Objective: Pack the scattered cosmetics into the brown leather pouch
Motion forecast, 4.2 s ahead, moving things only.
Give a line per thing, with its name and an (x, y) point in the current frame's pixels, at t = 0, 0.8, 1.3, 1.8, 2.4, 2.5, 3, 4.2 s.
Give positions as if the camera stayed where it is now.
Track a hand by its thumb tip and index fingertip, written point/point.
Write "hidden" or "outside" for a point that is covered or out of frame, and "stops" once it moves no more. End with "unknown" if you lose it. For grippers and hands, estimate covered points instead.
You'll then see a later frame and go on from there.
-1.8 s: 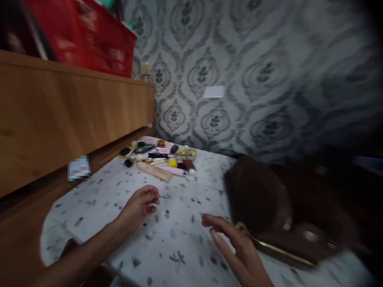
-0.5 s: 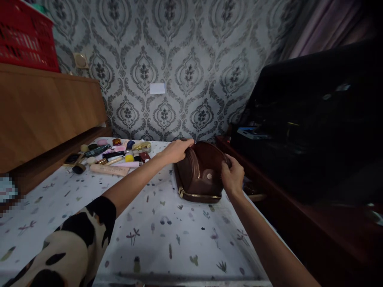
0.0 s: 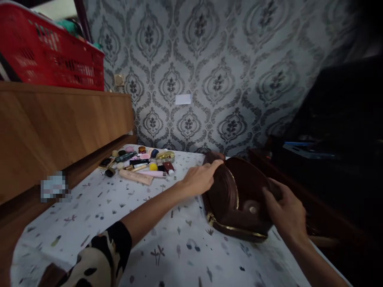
long peach tube: (136, 177) (136, 177) (132, 174) (127, 175) stops
left hand: (211, 177)/(223, 164) (140, 179)/(139, 173) (131, 177)/(133, 169) (160, 183)/(163, 174) (154, 177)/(157, 172) stops
right hand: (262, 186)/(265, 179) (161, 194)/(155, 187) (163, 194)/(158, 189) (163, 195)/(158, 190) (171, 173)/(171, 167) (169, 171)/(169, 164) (167, 168)/(165, 160) (157, 153)/(158, 149)

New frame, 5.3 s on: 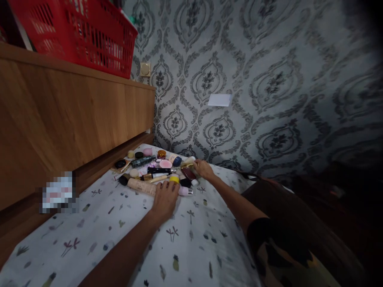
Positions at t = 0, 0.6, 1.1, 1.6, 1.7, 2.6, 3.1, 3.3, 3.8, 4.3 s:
frosted jar with gold lid: (196, 168) (206, 178) (206, 183) (206, 189) (201, 191) (209, 190) stops
left hand: (175, 193)/(178, 187) (174, 193)/(177, 189) (176, 194)/(178, 187) (175, 194)/(178, 187) (175, 194)/(178, 188) (178, 192)/(181, 187) (185, 165)/(183, 164) (188, 158)/(187, 155) (186, 162)/(187, 159) (191, 187)/(194, 178)
right hand: (192, 164)/(195, 162) (212, 177)/(209, 173) (204, 179)/(205, 173) (203, 195)/(204, 180) (201, 196)/(201, 182) (205, 193)/(211, 183) (206, 197)/(211, 184) stops

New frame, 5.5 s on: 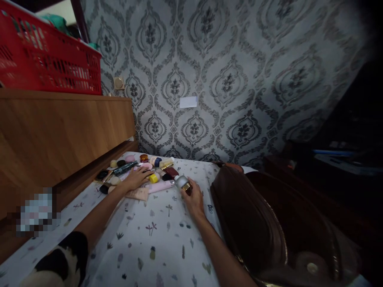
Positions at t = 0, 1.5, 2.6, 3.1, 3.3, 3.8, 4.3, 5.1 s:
long peach tube: (133, 193) (135, 183) (137, 186) (129, 172) (131, 169) stops
left hand: (150, 178)/(154, 173) (136, 188)/(140, 178) (132, 194)/(138, 183) (138, 174)/(144, 168) (145, 175)/(148, 168) (156, 187)/(161, 178) (121, 187)/(124, 179) (156, 192)/(164, 190)
right hand: (183, 189)/(187, 178) (182, 188)/(187, 178) (182, 188)/(187, 178) (182, 188)/(187, 178) (182, 188)/(187, 178) (182, 188)/(187, 178) (181, 187)/(188, 175) (176, 193)/(181, 179)

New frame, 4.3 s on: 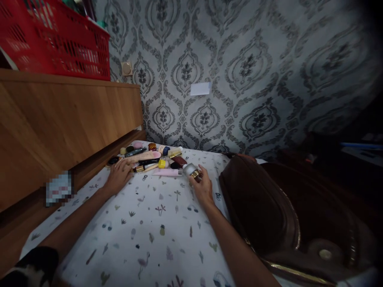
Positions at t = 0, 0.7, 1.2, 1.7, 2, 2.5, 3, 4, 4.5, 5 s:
frosted jar with gold lid: (192, 171) (187, 174) (172, 182) (178, 184) (176, 198) (166, 232) (176, 234) (195, 229) stops
left hand: (131, 173)/(133, 165) (164, 179)/(172, 177) (158, 168)/(160, 161) (181, 178)/(181, 170) (183, 194)/(186, 189) (176, 226)/(175, 218) (182, 263)/(184, 217) (204, 253)/(198, 208) (201, 252)/(199, 208) (203, 248)/(197, 208)
right hand: (189, 175)/(197, 164) (184, 181)/(190, 167) (172, 189)/(174, 174) unknown

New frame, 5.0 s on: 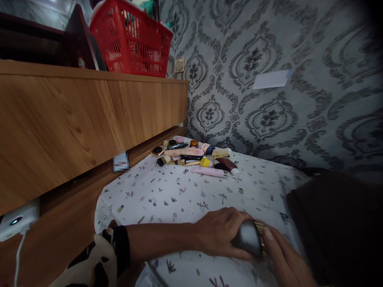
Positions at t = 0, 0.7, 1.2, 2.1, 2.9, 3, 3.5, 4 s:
frosted jar with gold lid: (250, 238) (250, 238) (247, 234) (245, 227) (246, 233) (251, 241) (247, 235) (248, 233)
left hand: (261, 267)/(255, 220) (264, 266)/(255, 225) (256, 257)/(251, 220) (255, 250)/(247, 213) (253, 255)/(248, 216) (255, 262)/(252, 220) (253, 255)/(250, 220) (260, 253)/(252, 218)
right hand: (262, 229)/(249, 223) (267, 238)/(253, 220) (262, 236)/(255, 221) (264, 244)/(261, 209) (261, 241)/(256, 215) (267, 235)/(253, 219) (259, 239)/(253, 220) (260, 242)/(256, 221)

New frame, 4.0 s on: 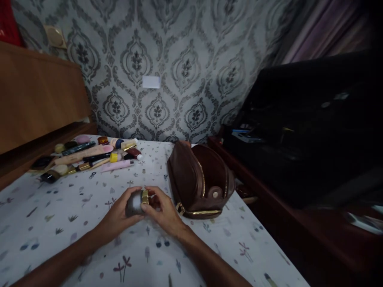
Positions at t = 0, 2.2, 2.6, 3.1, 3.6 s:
frosted jar with gold lid: (138, 203) (184, 162) (198, 154) (190, 160) (188, 161)
right hand: (142, 205)/(143, 190) (193, 152)/(183, 155) (206, 147)/(200, 147) (190, 154)/(192, 153) (186, 161)/(190, 159)

